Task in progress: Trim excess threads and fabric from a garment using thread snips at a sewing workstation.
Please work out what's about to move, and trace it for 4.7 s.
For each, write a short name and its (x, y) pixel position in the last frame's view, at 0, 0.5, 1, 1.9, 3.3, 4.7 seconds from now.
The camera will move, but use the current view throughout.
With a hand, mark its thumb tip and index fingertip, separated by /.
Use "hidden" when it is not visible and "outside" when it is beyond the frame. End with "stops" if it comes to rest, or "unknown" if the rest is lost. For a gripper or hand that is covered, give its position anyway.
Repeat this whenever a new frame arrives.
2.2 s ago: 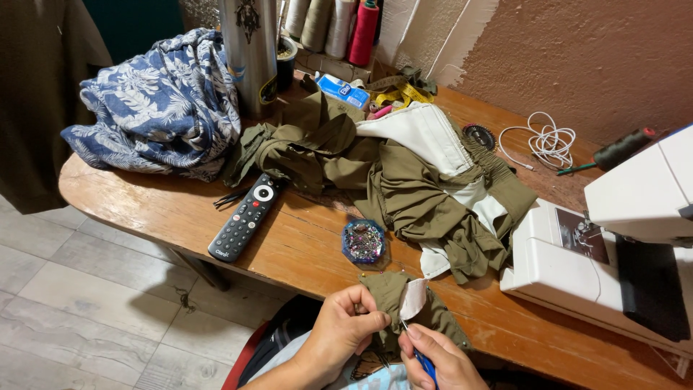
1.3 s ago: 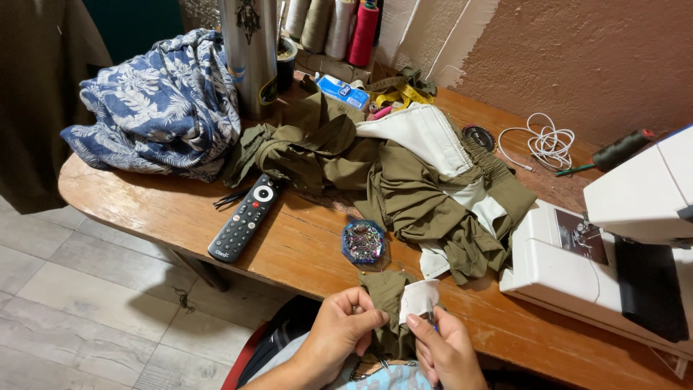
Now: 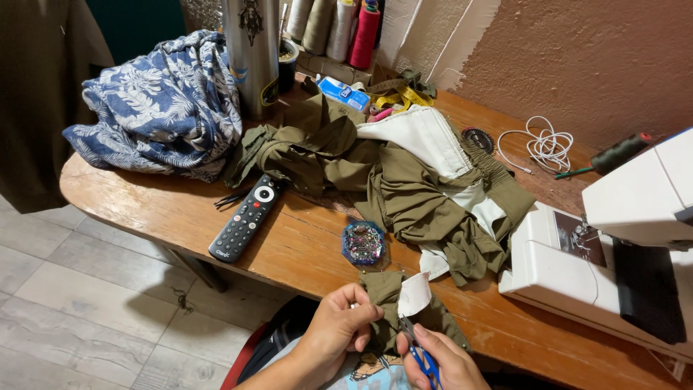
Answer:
blue thread snips: (421, 354) (421, 354) (421, 356) (422, 323) (457, 307) (463, 354)
olive green garment with white label: (405, 311) (405, 311) (405, 311) (394, 308) (403, 322) (404, 334)
left hand: (384, 309)/(364, 311) (385, 314)/(366, 314) (388, 315)/(368, 316) (392, 313)/(378, 328) (384, 292)/(371, 294) (396, 305)/(404, 294)
right hand: (416, 324)/(398, 352) (412, 324)/(401, 350) (411, 323)/(404, 351) (400, 314)/(406, 329) (418, 305)/(428, 290) (420, 355)/(432, 350)

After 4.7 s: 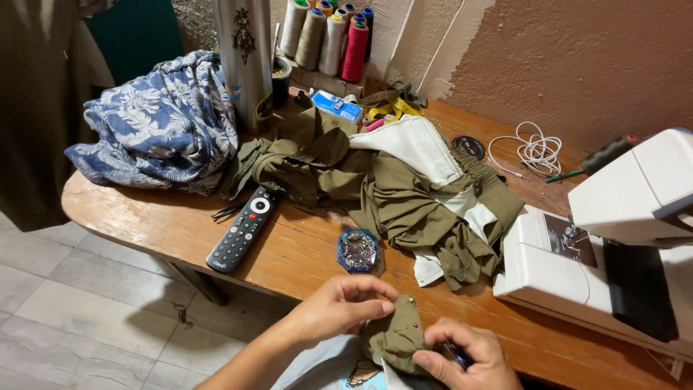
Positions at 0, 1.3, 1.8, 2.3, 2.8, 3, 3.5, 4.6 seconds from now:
blue thread snips: (458, 355) (489, 314) (394, 366) (398, 367) (423, 357) (459, 324) (514, 307) (415, 324)
olive green garment with white label: (400, 338) (411, 288) (395, 287) (378, 302) (388, 310) (394, 322) (431, 303) (396, 244)
left hand: (392, 309)/(400, 298) (376, 222)/(377, 225) (370, 230)/(377, 227) (331, 246)/(342, 229) (369, 299)/(347, 297) (365, 307)/(342, 312) (370, 308)/(354, 312) (370, 304)/(365, 302)
right hand: (416, 358)/(428, 353) (451, 329)/(457, 313) (364, 365)/(371, 341) (369, 374)/(368, 352) (417, 370)/(412, 355) (425, 335)/(428, 320) (493, 311)/(490, 285) (387, 319)/(387, 305)

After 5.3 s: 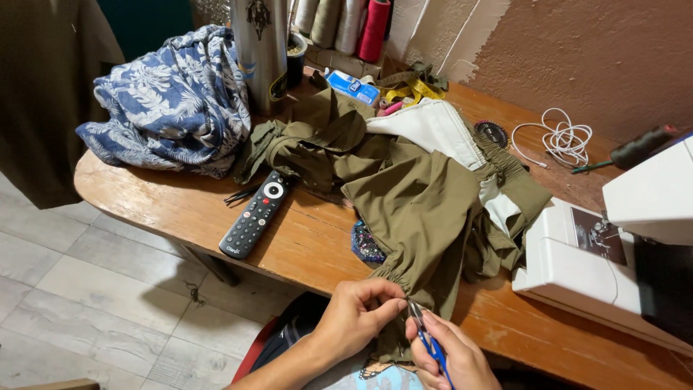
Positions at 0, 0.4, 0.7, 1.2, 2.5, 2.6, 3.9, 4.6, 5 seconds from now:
blue thread snips: (428, 338) (427, 336) (427, 337) (427, 339) (430, 307) (434, 307) (428, 342) stops
left hand: (406, 302)/(404, 308) (406, 303)/(404, 309) (407, 304)/(405, 310) (407, 304)/(405, 311) (397, 302)/(391, 301) (398, 304)/(393, 302) (404, 301)/(397, 307) stops
right hand: (425, 313)/(408, 334) (420, 310)/(409, 332) (418, 311)/(410, 332) (418, 309)/(411, 333) (413, 302)/(419, 303) (417, 300)/(423, 300) (418, 312)/(410, 338) stops

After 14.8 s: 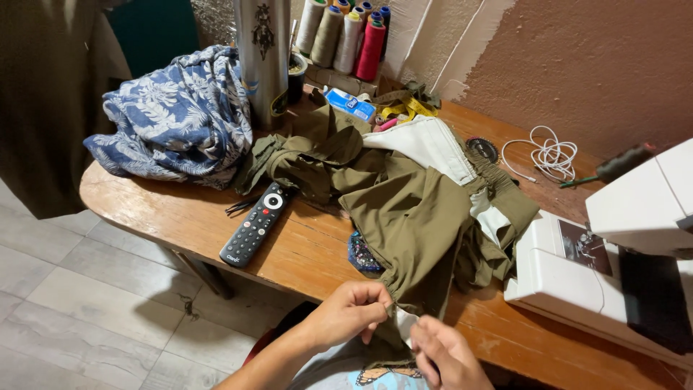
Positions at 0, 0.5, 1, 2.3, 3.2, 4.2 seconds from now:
blue thread snips: (416, 346) (415, 345) (413, 342) (433, 311) (444, 320) (492, 315)
left hand: (387, 313)/(385, 317) (384, 306)/(385, 309) (390, 308)/(387, 313) (387, 306)/(382, 311) (386, 303)/(386, 310) (362, 296)/(365, 291)
right hand: (415, 325)/(414, 346) (410, 317)/(395, 340) (407, 314)/(393, 338) (408, 310)/(412, 299) (422, 307)/(423, 304) (474, 307)/(483, 302)

